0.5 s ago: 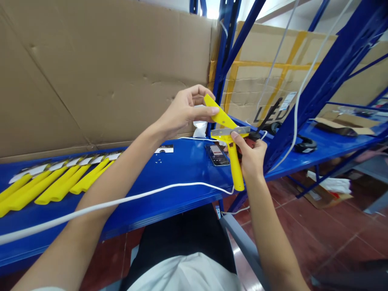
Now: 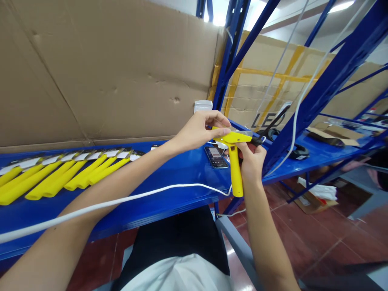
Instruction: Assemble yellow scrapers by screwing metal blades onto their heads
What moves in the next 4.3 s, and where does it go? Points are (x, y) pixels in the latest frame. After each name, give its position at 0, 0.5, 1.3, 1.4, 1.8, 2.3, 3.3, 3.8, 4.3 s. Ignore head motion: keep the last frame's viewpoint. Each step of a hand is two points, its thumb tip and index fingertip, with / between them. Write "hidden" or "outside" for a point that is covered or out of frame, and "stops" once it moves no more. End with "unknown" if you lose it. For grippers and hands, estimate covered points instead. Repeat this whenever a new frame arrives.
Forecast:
yellow scraper with metal blade: (235, 162) (235, 163) (234, 163) (234, 163) (230, 162) (231, 164) (226, 165) stops
yellow plastic clamp plate: (233, 137) (232, 134) (229, 135) (229, 135) (227, 135) (225, 139) (218, 141) stops
black-handled screwdriver: (259, 138) (253, 138) (248, 139) (248, 140) (247, 139) (247, 139) (237, 142) stops
left hand: (234, 132)/(229, 129) (235, 133)/(231, 133) (229, 136)/(231, 135) (229, 135)/(232, 137) (224, 136)/(228, 137) (222, 138)/(225, 135) (214, 139)/(219, 137) stops
right hand: (234, 140)/(235, 142) (233, 138)/(233, 141) (228, 135)/(226, 144) (228, 135)/(226, 144) (227, 136)/(224, 144) (223, 140)/(223, 147) (217, 143)/(214, 149) (219, 142)/(216, 151) (220, 142)/(216, 152)

